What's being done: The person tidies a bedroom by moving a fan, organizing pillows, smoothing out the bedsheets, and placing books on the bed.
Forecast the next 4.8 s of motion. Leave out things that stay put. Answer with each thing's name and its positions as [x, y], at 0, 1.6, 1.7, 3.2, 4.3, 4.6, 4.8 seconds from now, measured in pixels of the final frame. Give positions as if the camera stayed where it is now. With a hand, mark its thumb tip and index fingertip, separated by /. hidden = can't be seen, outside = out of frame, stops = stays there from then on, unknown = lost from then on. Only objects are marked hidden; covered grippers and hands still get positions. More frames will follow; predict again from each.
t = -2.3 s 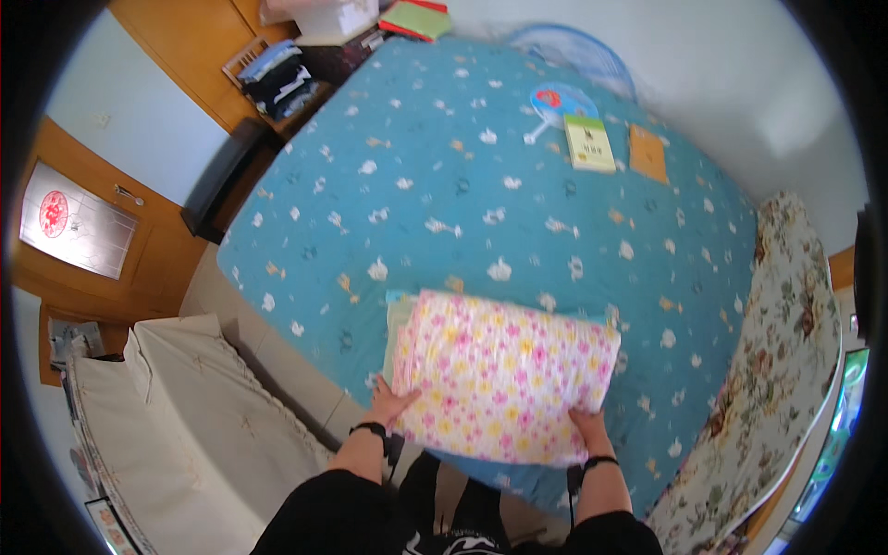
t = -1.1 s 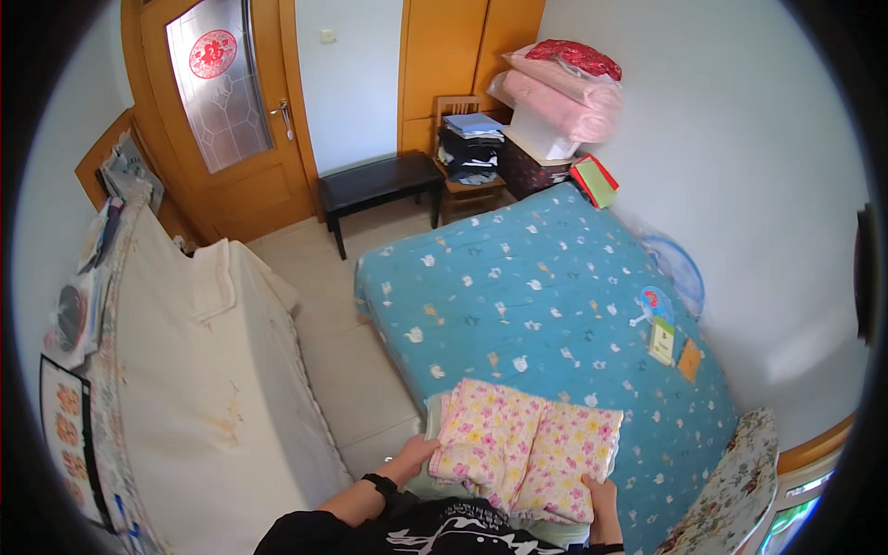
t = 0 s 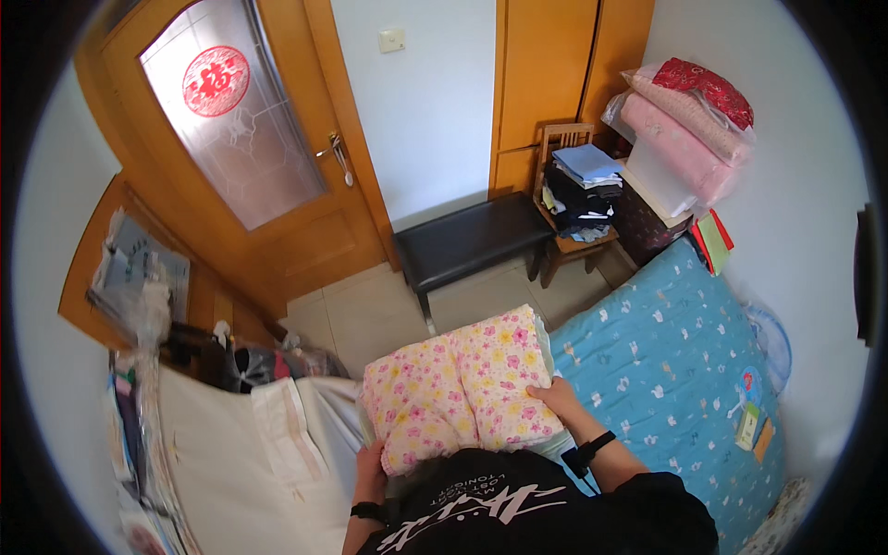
stack of pink floral and green pillows: [458, 393] [406, 222] [412, 224] [452, 224] [671, 531] stops
left hand: [376, 444]/[376, 438] [376, 257]/[378, 267] [377, 257]/[379, 267] [423, 242]/[417, 246] [524, 390]/[522, 390] [581, 434]/[576, 432] [609, 496]/[604, 495]
right hand: [523, 393]/[529, 387] [430, 194]/[437, 200] [432, 196]/[438, 201] [447, 390]/[440, 389] [446, 550]/[445, 548] outside outside

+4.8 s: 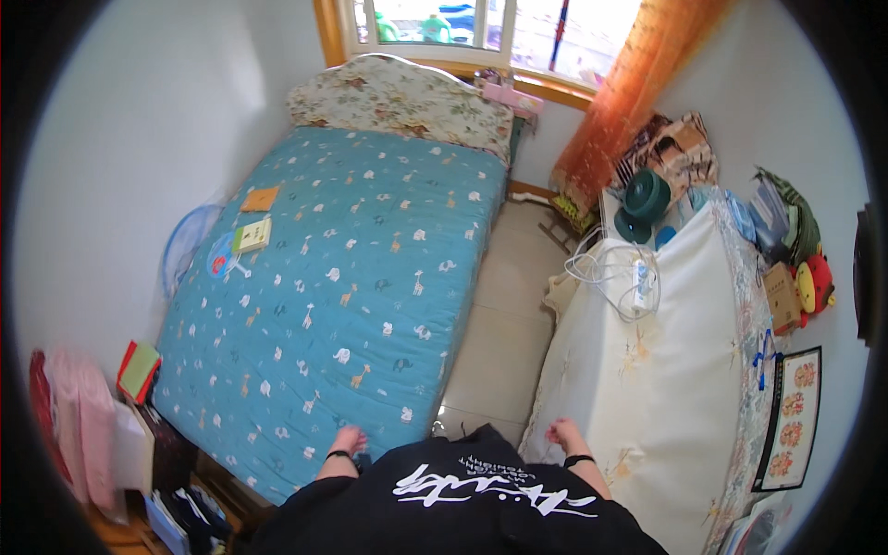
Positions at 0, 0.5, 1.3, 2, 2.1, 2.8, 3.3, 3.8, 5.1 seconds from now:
teal animal-print bedsheet: [340, 277] [340, 277] [340, 277] [340, 277] [350, 231] [372, 192] [363, 215] [332, 226] [332, 226]
pink plaid sheet: hidden hidden [435, 176] [435, 176] [427, 153] [437, 136] [434, 163] [410, 167] [410, 167]
cream leaf-print mattress pad: hidden hidden hidden hidden hidden [459, 126] [459, 126] [459, 126] [426, 141]
left hand: [357, 427]/[361, 427] [409, 322]/[410, 323] [427, 199]/[425, 203] [483, 174]/[480, 179] [488, 174]/[487, 179] [468, 137]/[470, 146] [462, 172]/[463, 180] [455, 146]/[446, 152] [469, 145]/[460, 146]
right hand: [548, 423]/[547, 424] [575, 296]/[573, 298] [537, 151]/[537, 153] [480, 144]/[479, 140] [480, 159]/[479, 153] [478, 144]/[474, 146] [494, 150]/[494, 150] [447, 143]/[445, 140] [395, 131]/[386, 130]

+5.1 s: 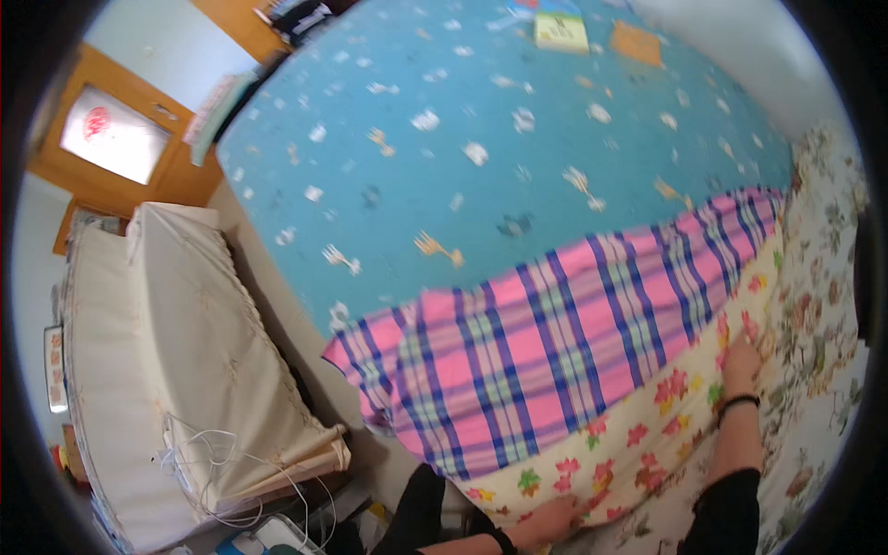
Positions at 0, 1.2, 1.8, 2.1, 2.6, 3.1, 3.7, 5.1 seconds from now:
teal animal-print bedsheet: [465, 132] [465, 132] [465, 132] [465, 132] [465, 132] [465, 132] [441, 145] [428, 197]
pink plaid sheet: [548, 340] [548, 340] [548, 340] [548, 340] [548, 340] [548, 340] [626, 334] [678, 518]
cream leaf-print mattress pad: [652, 430] [622, 459] [651, 415] [661, 433] [612, 470] [612, 470] [612, 470] hidden
left hand: [560, 531]/[584, 508] [571, 551]/[588, 536] [569, 525]/[580, 513] [585, 541]/[598, 533] [544, 535]/[562, 520] [531, 504]/[548, 475] [459, 480]/[458, 453] outside
right hand: [737, 351]/[749, 327] [683, 402]/[694, 387] [717, 373]/[718, 363] [731, 393]/[736, 394] [694, 361]/[709, 337] [671, 414]/[704, 390] [594, 400]/[620, 378] [773, 359]/[768, 353]

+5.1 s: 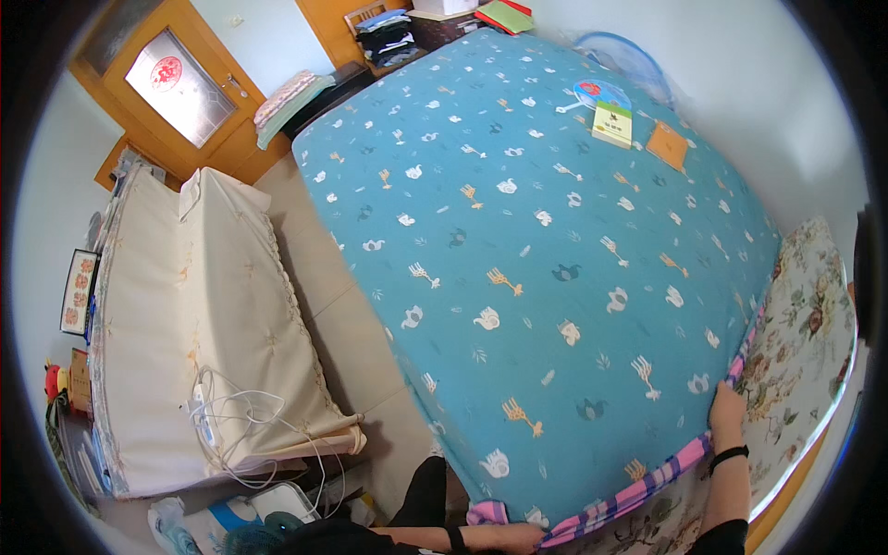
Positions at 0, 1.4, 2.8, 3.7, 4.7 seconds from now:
teal animal-print bedsheet: [520, 243] [488, 253] [531, 177] stops
pink plaid sheet: [652, 481] [636, 450] [659, 415] stops
left hand: [530, 538]/[538, 529] [524, 528]/[532, 518] [288, 406]/[296, 412] [224, 256]/[229, 259] [257, 156]/[261, 156]
right hand: [722, 393]/[720, 389] [625, 424]/[637, 418] [511, 446]/[515, 446] [360, 176]/[364, 182] [333, 129]/[338, 134]

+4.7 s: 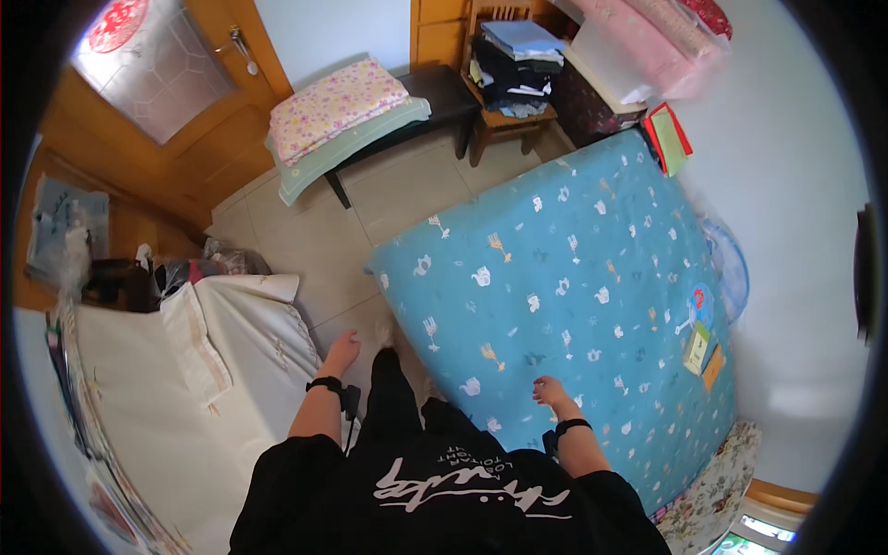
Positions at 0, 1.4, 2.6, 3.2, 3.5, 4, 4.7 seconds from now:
teal animal-print bedsheet: [583, 298] [517, 239] [542, 247] [548, 272] [527, 290] [517, 345] [517, 345]
left hand: [347, 342]/[346, 332] [393, 219]/[392, 238] [356, 212]/[360, 207] [339, 228]/[338, 224] [324, 228]/[323, 221] [396, 228]/[406, 212] [408, 210]/[412, 196]
right hand: [526, 386]/[523, 384] [436, 292]/[446, 291] [470, 240]/[484, 228] [478, 243]/[496, 237] [443, 278]/[459, 265] [499, 318]/[508, 311] [465, 268]/[473, 256]

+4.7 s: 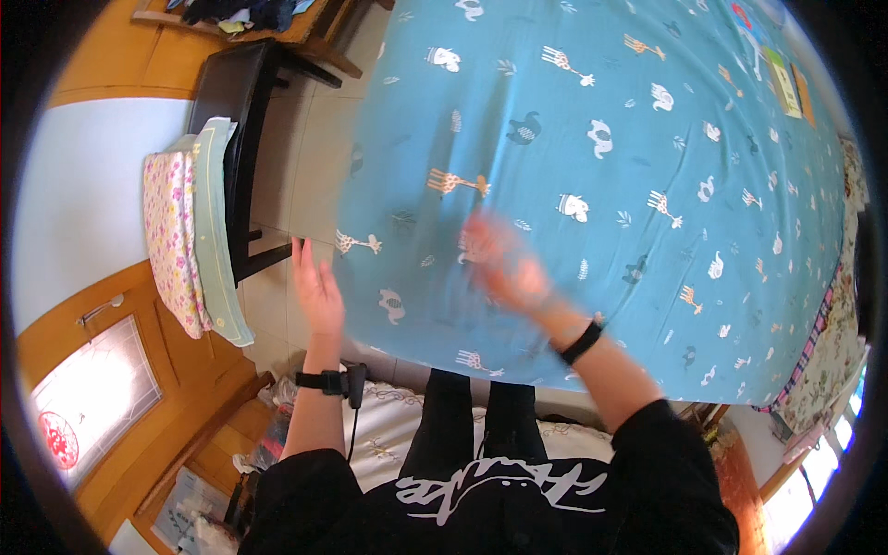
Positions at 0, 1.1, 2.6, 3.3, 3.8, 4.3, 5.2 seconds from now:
left hand: [322, 263]/[308, 239] [382, 336]/[354, 305] [755, 333]/[764, 313] [679, 284]/[682, 263] [760, 386]/[768, 375] [780, 292]/[784, 277] [787, 292]/[793, 279]
right hand: [473, 263]/[468, 233] [633, 404]/[654, 399] [727, 365]/[738, 364] [725, 337]/[737, 318] [776, 388]/[780, 389] [802, 316]/[805, 310] [797, 366]/[797, 368]

